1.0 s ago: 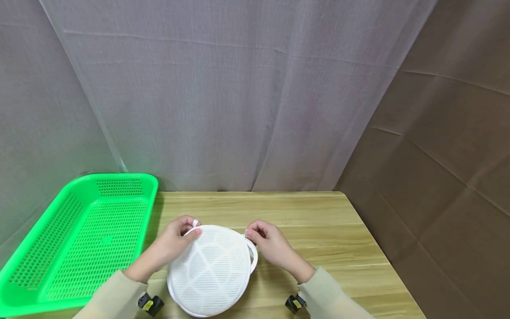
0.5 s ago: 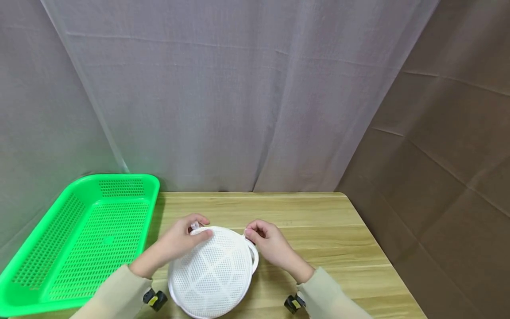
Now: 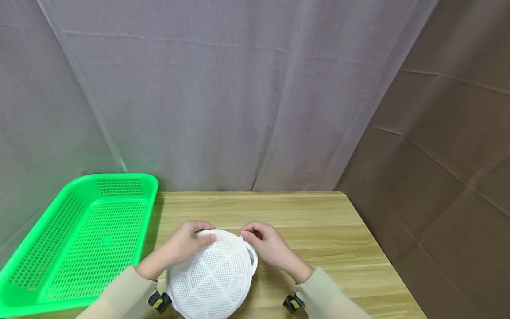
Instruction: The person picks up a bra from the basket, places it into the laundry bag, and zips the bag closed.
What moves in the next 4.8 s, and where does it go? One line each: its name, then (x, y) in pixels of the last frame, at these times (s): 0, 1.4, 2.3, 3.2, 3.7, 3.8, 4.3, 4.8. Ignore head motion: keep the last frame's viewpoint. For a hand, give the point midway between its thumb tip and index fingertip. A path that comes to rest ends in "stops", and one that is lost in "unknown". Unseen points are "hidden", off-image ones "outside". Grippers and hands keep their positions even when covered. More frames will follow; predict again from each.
left hand: (226, 234) (218, 231) (212, 226) (218, 226) (221, 231) (220, 231) (216, 229) (215, 228)

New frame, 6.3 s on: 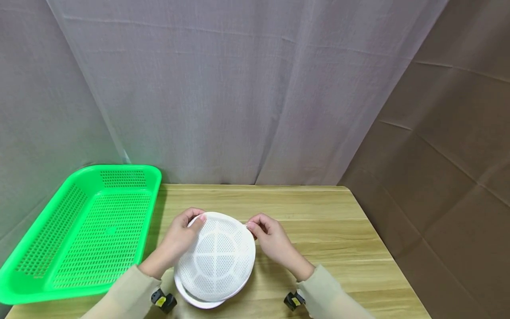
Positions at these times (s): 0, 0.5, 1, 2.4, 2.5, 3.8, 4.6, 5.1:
left hand: (215, 216) (216, 215) (212, 211) (233, 221) (233, 222) (225, 221) (217, 217) (211, 215)

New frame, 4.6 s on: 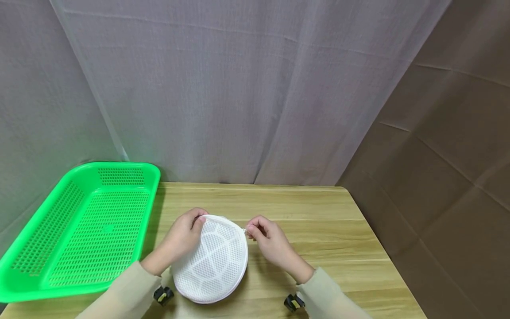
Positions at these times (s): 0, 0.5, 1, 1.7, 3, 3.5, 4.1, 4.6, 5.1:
white mesh laundry bag: (210, 259) (209, 255) (209, 251) (210, 251) (211, 268) (209, 270) (207, 269) stops
left hand: (215, 216) (210, 214) (205, 212) (207, 212) (235, 226) (231, 227) (227, 224) (224, 224) (220, 221)

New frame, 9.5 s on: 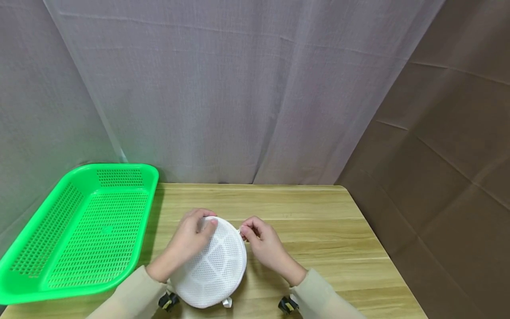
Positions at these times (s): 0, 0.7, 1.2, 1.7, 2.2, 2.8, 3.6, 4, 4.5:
left hand: (225, 218) (237, 226) (233, 227) (232, 227) (230, 225) (226, 223) (220, 219) (224, 219) (232, 224)

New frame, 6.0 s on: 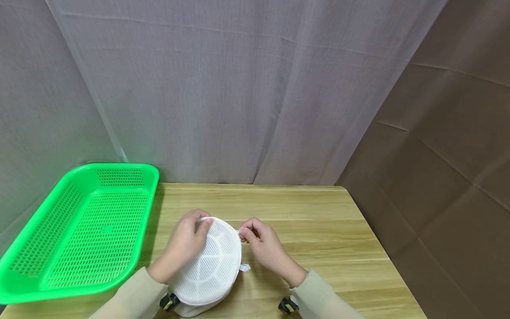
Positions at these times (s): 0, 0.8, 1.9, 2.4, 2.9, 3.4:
left hand: (220, 219) (231, 223) (220, 218) (217, 217) (213, 217) (208, 215)

